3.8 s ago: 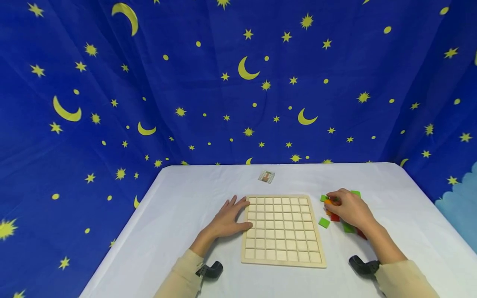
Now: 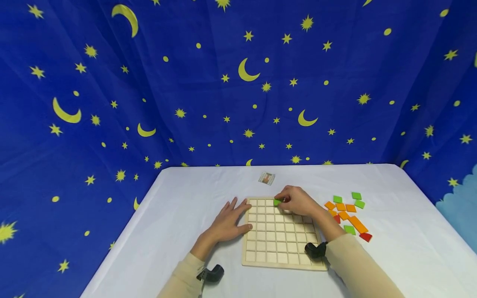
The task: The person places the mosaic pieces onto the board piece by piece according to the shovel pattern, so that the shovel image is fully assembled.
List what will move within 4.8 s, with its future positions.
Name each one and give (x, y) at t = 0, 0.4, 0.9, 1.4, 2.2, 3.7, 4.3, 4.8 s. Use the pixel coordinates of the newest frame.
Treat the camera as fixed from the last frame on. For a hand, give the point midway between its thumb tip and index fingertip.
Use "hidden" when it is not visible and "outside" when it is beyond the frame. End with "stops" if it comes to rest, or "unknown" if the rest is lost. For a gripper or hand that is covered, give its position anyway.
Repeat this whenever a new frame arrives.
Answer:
right hand: (275, 202) (270, 203) (268, 202) (267, 202) (278, 195) (316, 196) (331, 196) (336, 197)

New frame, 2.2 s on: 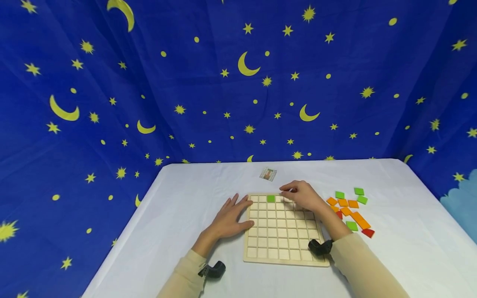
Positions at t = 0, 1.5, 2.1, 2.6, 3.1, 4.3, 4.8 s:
right hand: (280, 192) (318, 192) (333, 192) (338, 194) (341, 197) (336, 197) (336, 199)

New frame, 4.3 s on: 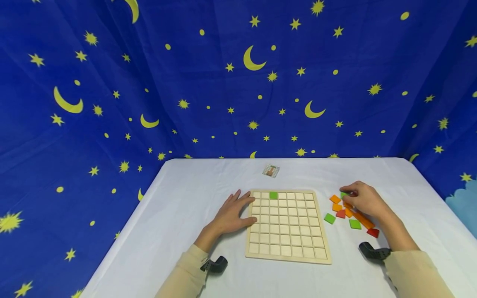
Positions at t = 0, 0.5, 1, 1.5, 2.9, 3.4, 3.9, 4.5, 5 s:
green square tile: (344, 195) (345, 196) (344, 195) (344, 196) (330, 195) (324, 194) (311, 193) (298, 192) (286, 194)
right hand: (339, 195) (339, 197) (338, 197) (336, 195) (326, 195) (319, 195) (306, 194) (292, 192) (281, 194)

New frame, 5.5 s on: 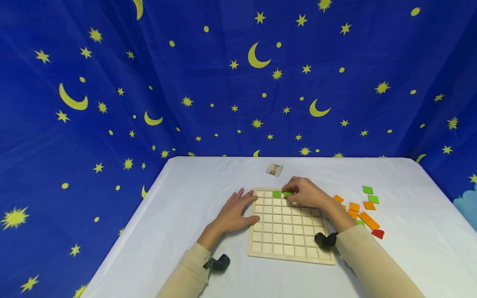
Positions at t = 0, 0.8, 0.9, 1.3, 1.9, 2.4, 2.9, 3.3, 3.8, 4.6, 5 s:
right hand: (282, 194) (282, 194) (282, 194) (282, 195) (289, 192) (304, 191) (323, 188) (340, 186) (363, 184) (364, 192) (363, 192)

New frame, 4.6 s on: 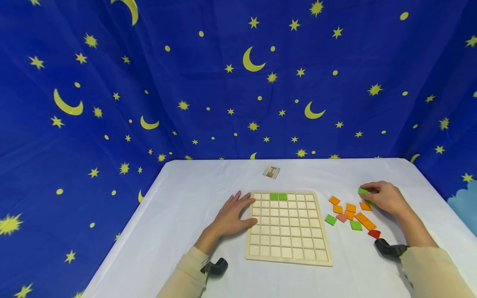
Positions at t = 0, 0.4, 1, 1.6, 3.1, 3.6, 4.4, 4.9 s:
green square tile: (363, 191) (363, 191) (357, 189) (341, 186) (310, 192) (301, 193) (294, 194) (290, 196)
right hand: (360, 192) (359, 193) (353, 190) (338, 188) (306, 193) (298, 194) (291, 194) (287, 197)

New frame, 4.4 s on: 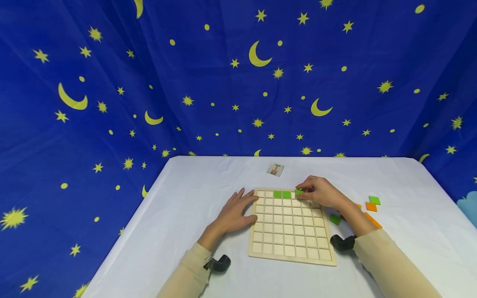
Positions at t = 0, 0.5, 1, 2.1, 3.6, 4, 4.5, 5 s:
right hand: (295, 193) (292, 195) (292, 195) (298, 193) (335, 197) (335, 201) stops

